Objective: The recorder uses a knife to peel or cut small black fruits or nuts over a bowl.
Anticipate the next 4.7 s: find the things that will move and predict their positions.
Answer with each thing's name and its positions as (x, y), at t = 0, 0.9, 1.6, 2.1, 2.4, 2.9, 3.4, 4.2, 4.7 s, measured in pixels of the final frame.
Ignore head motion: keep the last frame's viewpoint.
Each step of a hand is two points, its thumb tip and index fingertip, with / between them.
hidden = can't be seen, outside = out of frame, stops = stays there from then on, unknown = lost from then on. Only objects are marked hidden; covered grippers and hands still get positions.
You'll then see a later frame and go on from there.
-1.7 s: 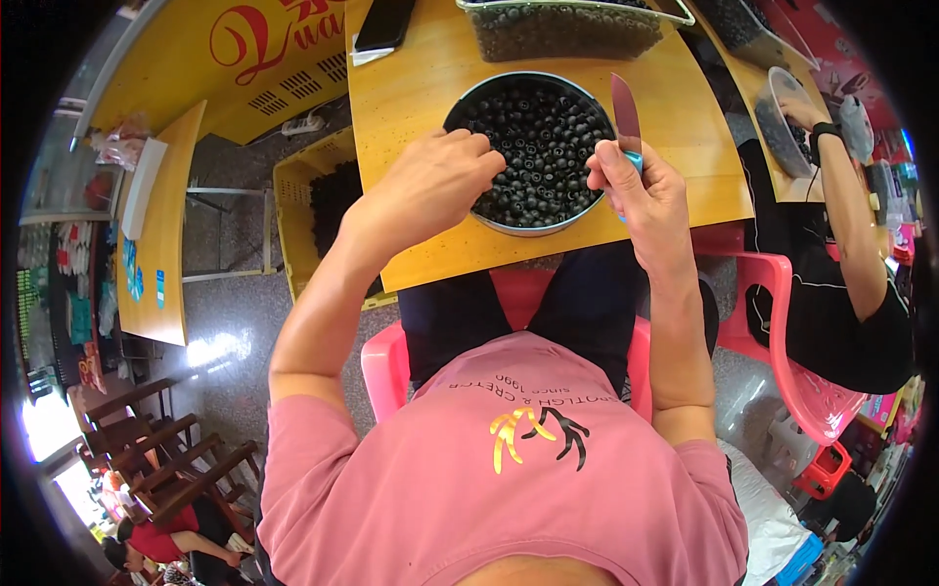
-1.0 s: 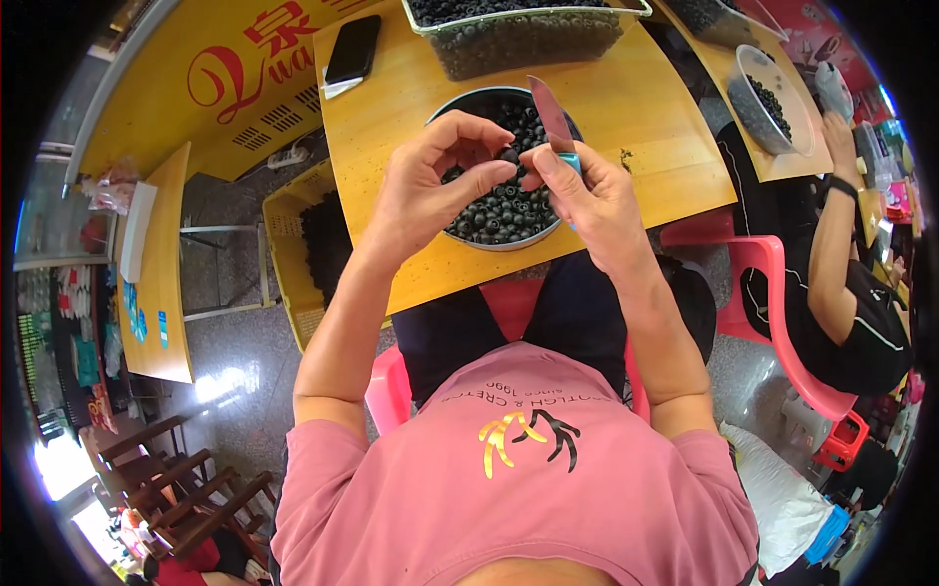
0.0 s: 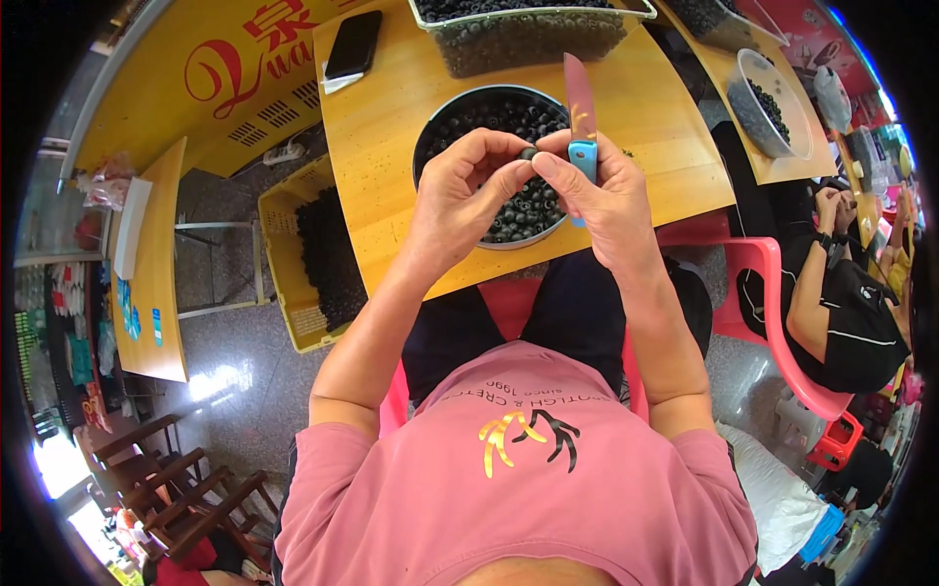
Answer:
knife with blue handle: (582, 139) (536, 167) (543, 155) (560, 148) (562, 145) (537, 166) (549, 141) (541, 157) (572, 149)
small black nut: (530, 154) (515, 153) (516, 165) (519, 164) (515, 161) (513, 153) (520, 197) (487, 157) hidden
left hand: (527, 167)/(528, 151) (511, 163)/(512, 148) (512, 174)/(511, 155) (518, 174)/(517, 158) (514, 175)/(515, 157) (511, 167)/(509, 149) (519, 210)/(520, 188) (482, 171)/(480, 147) (367, 185)/(369, 171)
right hand: (546, 155)/(543, 147) (545, 171)/(544, 153) (554, 160)/(551, 141) (537, 162)/(539, 168) (536, 162)/(537, 168) (541, 169)/(540, 151) (558, 147)/(560, 135) (523, 169)/(526, 167) (555, 163)/(554, 155)

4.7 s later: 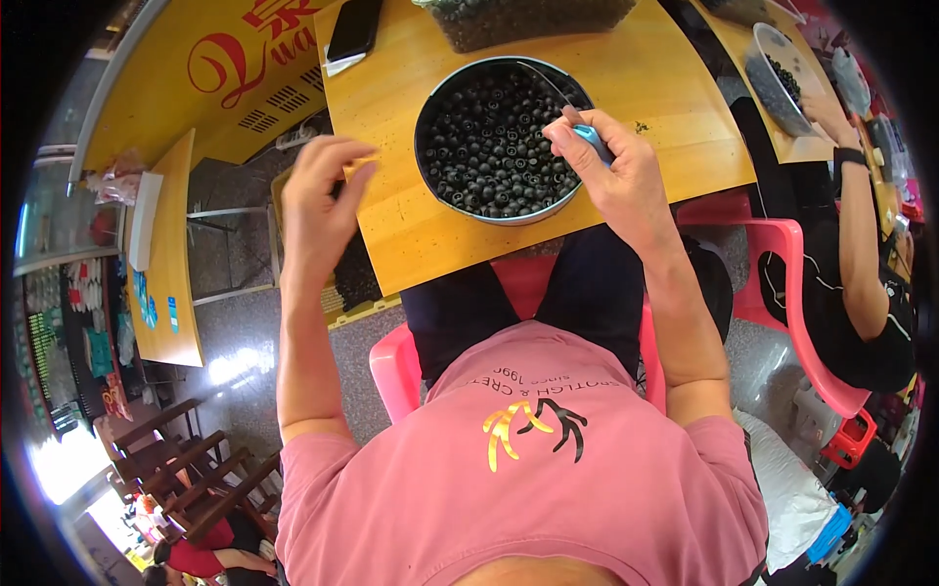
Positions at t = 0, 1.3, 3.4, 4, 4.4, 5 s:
knife with blue handle: (577, 120) (565, 119) (570, 111) (570, 109) (542, 145) (543, 132)
left hand: (366, 166)/(367, 151) (498, 141)/(498, 122) (524, 159)/(518, 137) (520, 154)/(518, 134) (509, 146)/(506, 125) (495, 148)/(496, 129)
right hand: (558, 135)/(558, 128) (535, 139)/(527, 137) (540, 125)/(528, 122) (540, 125)/(528, 124) (547, 147)/(547, 131) (556, 136)/(550, 116)

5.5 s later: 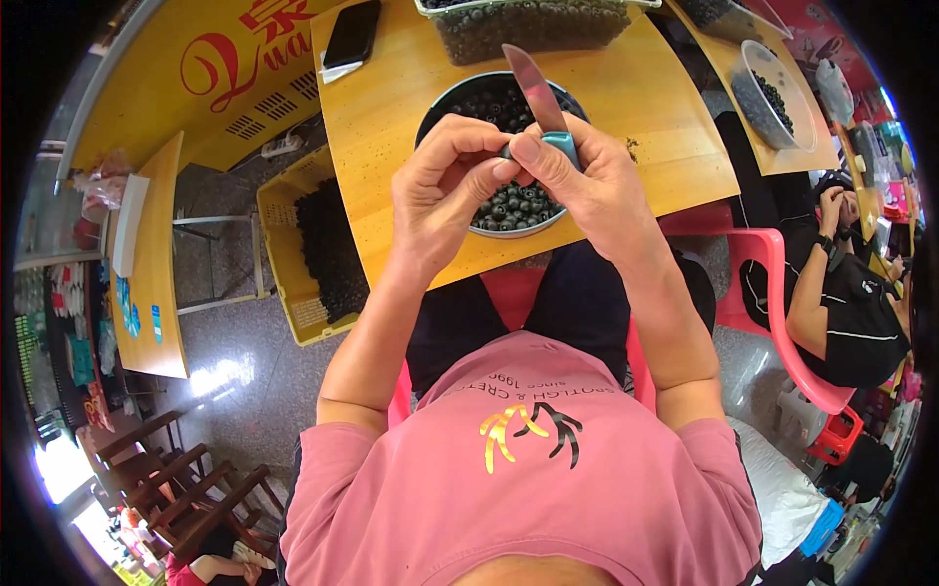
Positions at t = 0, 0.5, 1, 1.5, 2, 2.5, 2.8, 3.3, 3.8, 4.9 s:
knife with blue handle: (555, 129) (590, 123) (580, 135) (573, 132) (565, 129) (585, 125) (565, 132) (541, 151) (552, 130) (598, 124)
small black nut: (508, 152) (297, 186) hidden hidden hidden hidden hidden hidden hidden hidden
small black nut: hidden hidden hidden hidden (518, 147) (531, 144) (521, 143) (512, 141) (502, 156) (313, 151)
left hand: (509, 167)/(506, 145) (303, 184)/(293, 168) (446, 187)/(443, 180) (475, 170)/(480, 150) (516, 165)/(523, 127) (525, 152)/(525, 136) (515, 154)/(516, 138) (506, 150)/(506, 136) (497, 157)/(502, 143) (318, 163)/(311, 152)
right hand: (524, 140)/(516, 153) (565, 126)/(553, 133) (560, 143)/(551, 144) (550, 141)/(538, 145) (536, 143)/(526, 142) (556, 137)/(545, 139) (554, 147)/(550, 138) (548, 155)/(544, 140) (559, 141)/(557, 123) (578, 130)/(558, 126)

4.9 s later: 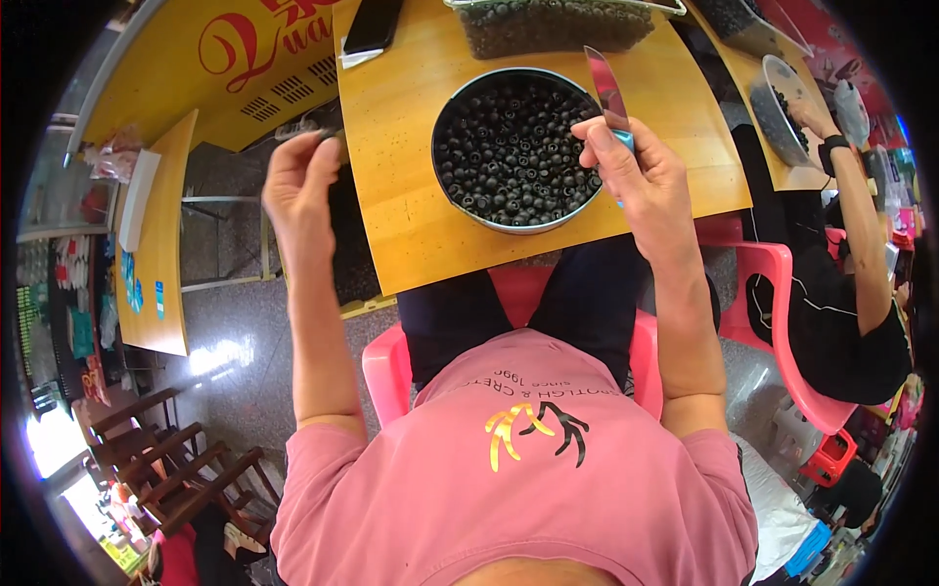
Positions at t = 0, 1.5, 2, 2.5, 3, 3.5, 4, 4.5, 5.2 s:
knife with blue handle: (618, 126) (590, 132) (601, 130) (601, 136) (589, 133) (589, 128) (590, 130) (562, 156) (575, 136)
left hand: (333, 147)/(327, 135) (544, 161)/(539, 134) (549, 160)/(549, 133) (539, 159)/(540, 135) (537, 159)/(537, 134) (540, 162)/(538, 133) (537, 162)/(535, 140) (532, 153)/(529, 134) (523, 157)/(527, 141)
right hand: (597, 130)/(577, 126) (566, 140)/(552, 143) (573, 133)/(561, 141) (574, 147)/(571, 144) (561, 153)/(557, 142) (564, 137)/(554, 136) (565, 139)/(557, 143) (568, 162)/(566, 140) (551, 147)/(555, 145)

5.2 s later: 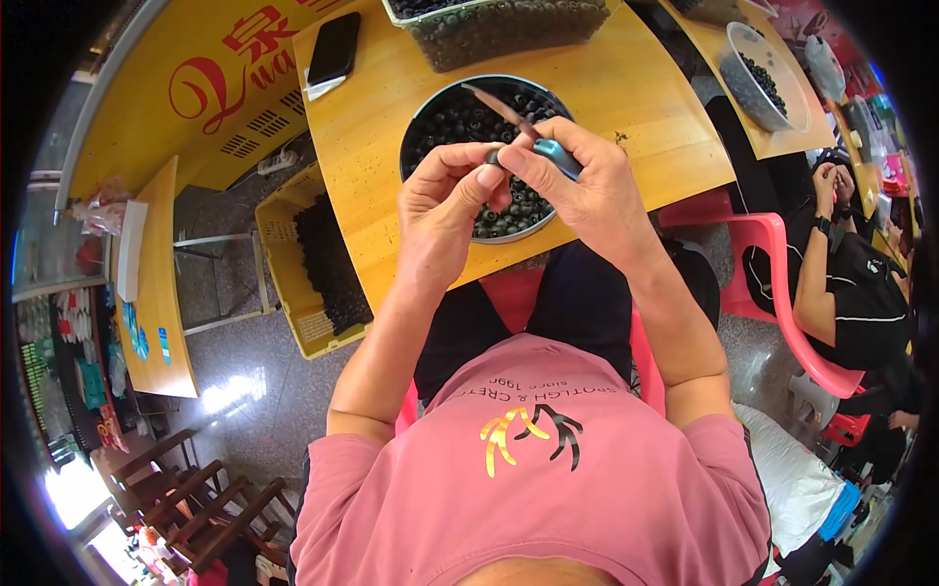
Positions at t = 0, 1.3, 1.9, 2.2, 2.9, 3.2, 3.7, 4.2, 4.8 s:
knife with blue handle: (537, 139) (581, 139) (562, 130) (561, 127) (563, 122) (556, 123) (533, 157) (529, 155) (549, 132)
left hand: (488, 169)/(491, 151) (492, 167)/(501, 151) (504, 167)/(497, 138) (505, 164)/(503, 142) (512, 168)/(510, 149) (508, 165)/(507, 144) (499, 158)/(497, 139) (501, 159)/(498, 139) (500, 167)/(500, 143)
right hand: (513, 155)/(520, 151) (561, 148)/(550, 147) (530, 145)/(519, 146) (529, 143)/(521, 145) (534, 145)/(525, 144) (537, 145)/(530, 141) (541, 162)/(540, 143) (539, 157)/(534, 137) (520, 149)/(521, 154)

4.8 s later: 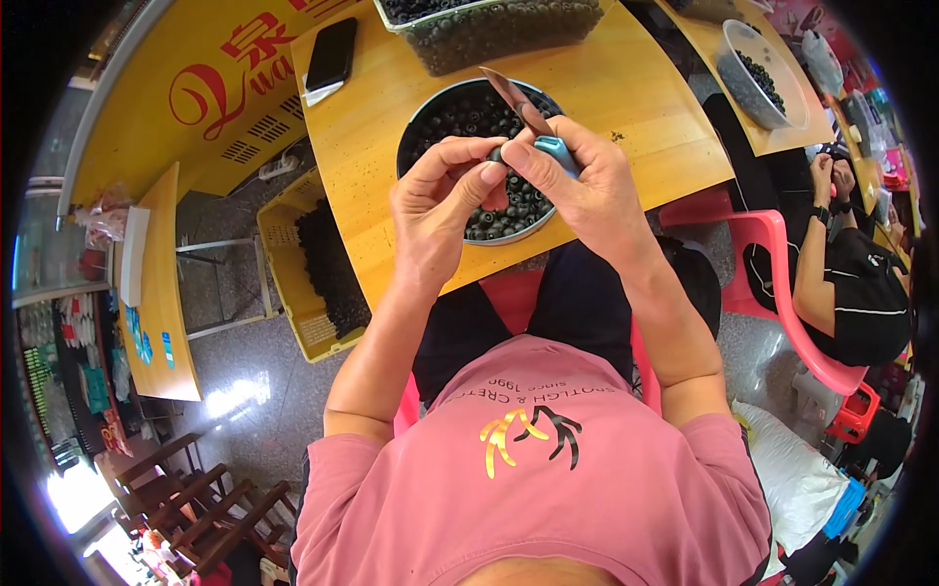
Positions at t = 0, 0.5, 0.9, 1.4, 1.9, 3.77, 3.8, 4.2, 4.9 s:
knife with blue handle: (543, 133) (517, 151) (512, 159) (515, 144) (529, 132) (555, 132) (554, 132) (567, 127) (570, 125)
small black nut: (499, 154) (491, 151) (486, 149) (479, 155) (485, 158) hidden hidden hidden hidden
small black nut: hidden hidden hidden hidden hidden (500, 132) (501, 132) (519, 147) (523, 147)
left hand: (495, 169)/(495, 146) (486, 163)/(488, 143) (482, 161)/(480, 141) (476, 165)/(478, 147) (483, 174)/(482, 146) (504, 149)/(506, 122) (507, 150)/(504, 121) (525, 163)/(501, 145) (521, 158)/(519, 144)
right hand: (514, 152)/(516, 156) (516, 164)/(520, 147) (520, 165)/(514, 143) (525, 149)/(518, 132) (502, 149)/(493, 149) (533, 139)/(523, 140) (532, 138)/(519, 140) (542, 139)/(528, 139) (544, 141)/(534, 140)

